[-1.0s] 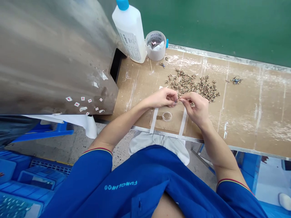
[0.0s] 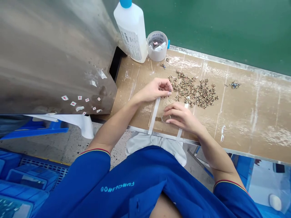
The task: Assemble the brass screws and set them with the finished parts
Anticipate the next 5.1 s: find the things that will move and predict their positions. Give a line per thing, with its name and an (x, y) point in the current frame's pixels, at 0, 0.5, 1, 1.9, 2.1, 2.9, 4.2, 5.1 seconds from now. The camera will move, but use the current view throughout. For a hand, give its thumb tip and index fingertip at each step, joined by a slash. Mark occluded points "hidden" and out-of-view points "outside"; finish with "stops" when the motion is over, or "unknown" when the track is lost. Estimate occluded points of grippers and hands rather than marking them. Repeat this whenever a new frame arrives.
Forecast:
small blue-grey part: (170, 93) (169, 87) (173, 91) (172, 92) (172, 92) (172, 92) (180, 100) (180, 99)
left hand: (172, 96)/(170, 93) (170, 89)/(168, 87) (173, 95)/(171, 93) (172, 95)/(171, 93) (173, 95)/(171, 93) (172, 95)/(171, 93) (179, 103)/(179, 101) (179, 101)/(179, 100)
right hand: (165, 120)/(163, 117) (178, 100)/(173, 101) (185, 96)/(184, 97) (181, 100)/(178, 103) (179, 100)/(178, 104) (183, 98)/(181, 100) (181, 97)/(182, 96) (179, 98)/(181, 97)

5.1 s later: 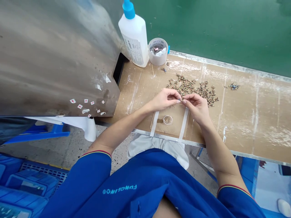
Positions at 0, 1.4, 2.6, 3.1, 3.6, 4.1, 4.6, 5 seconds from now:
small blue-grey part: (181, 101) (180, 100) (180, 102) (179, 101) hidden hidden hidden (174, 105)
left hand: (180, 103)/(180, 102) (179, 103)/(179, 102) (178, 103)/(180, 105) (177, 103)/(179, 103) (177, 106)/(179, 102) (178, 102)/(178, 105) (180, 101)/(176, 105) (177, 94)/(172, 99)
right hand: (180, 100)/(182, 99) (180, 100)/(181, 98) (184, 99)/(183, 103) (186, 97)/(185, 101) (184, 98)/(183, 101) (182, 100)/(181, 102) (182, 99)/(181, 102) (188, 98)/(186, 99)

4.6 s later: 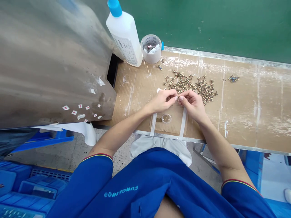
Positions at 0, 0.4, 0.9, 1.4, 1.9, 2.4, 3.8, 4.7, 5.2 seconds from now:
brass screw: (178, 97) (183, 96) (181, 95) (179, 95) (179, 96) (179, 95) (183, 99) (173, 90) (163, 89)
left hand: (177, 98)/(174, 102) (173, 92)/(169, 97) (182, 94)/(178, 99) (184, 95)/(176, 100) (184, 95)/(176, 101) (184, 95)/(176, 101) (186, 100)/(182, 104) (176, 89)/(170, 95) (162, 89)/(161, 91)
right hand: (178, 97)/(179, 99) (185, 95)/(183, 96) (186, 96)/(183, 96) (193, 100)/(191, 102) (197, 104)/(195, 103) (197, 102)/(195, 102) (185, 97)/(185, 101) (185, 95)/(185, 98) (185, 93)/(185, 96)

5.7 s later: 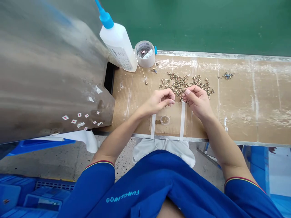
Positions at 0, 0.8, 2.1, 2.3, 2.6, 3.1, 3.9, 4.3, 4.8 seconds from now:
wooden toothpick: hidden hidden (164, 120) (174, 110) (179, 99) (178, 100) (177, 102) (164, 122) hidden
right hand: (185, 90)/(186, 93) (171, 108)/(174, 111) (164, 119)/(164, 123) (173, 112)/(174, 114) (184, 96)/(184, 98) (181, 97)/(181, 100) (180, 100)/(180, 103) (166, 123)/(163, 126) (175, 112)/(171, 108)

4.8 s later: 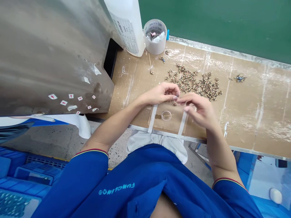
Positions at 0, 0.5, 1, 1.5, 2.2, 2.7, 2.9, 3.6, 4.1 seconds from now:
small blue-grey part: (177, 97) (177, 87) (181, 90) (180, 91) (179, 95) (180, 92) (179, 92) (177, 94) (177, 95)
brass screw: (174, 104) (173, 104) (184, 90) (182, 92) (181, 96) (184, 91) (182, 92) (181, 93) (180, 95)
left hand: (180, 101)/(177, 98) (181, 89)/(177, 88) (183, 92)/(181, 92) (182, 90)/(180, 94) (179, 94)/(175, 99) (181, 93)/(179, 94) (178, 93)/(174, 98) (176, 94)/(170, 99) (175, 95)/(170, 100)
right hand: (179, 109)/(175, 104) (174, 103)/(173, 105) (184, 89)/(184, 90) (181, 91)/(183, 92) (178, 96)/(182, 98) (183, 90)/(184, 92) (181, 91)/(182, 94) (178, 93)/(180, 97) (176, 94)/(180, 98)

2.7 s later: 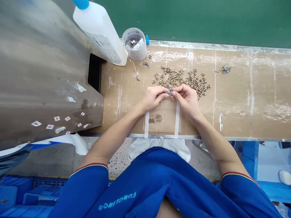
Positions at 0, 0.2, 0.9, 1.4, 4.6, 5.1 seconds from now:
left hand: (170, 94)/(169, 96) (168, 94)/(165, 100) (166, 96)/(162, 102) (165, 97)/(161, 103) unknown
right hand: (170, 92)/(173, 93) (168, 94)/(171, 95) (166, 96)/(170, 98) (165, 97)/(170, 99) unknown

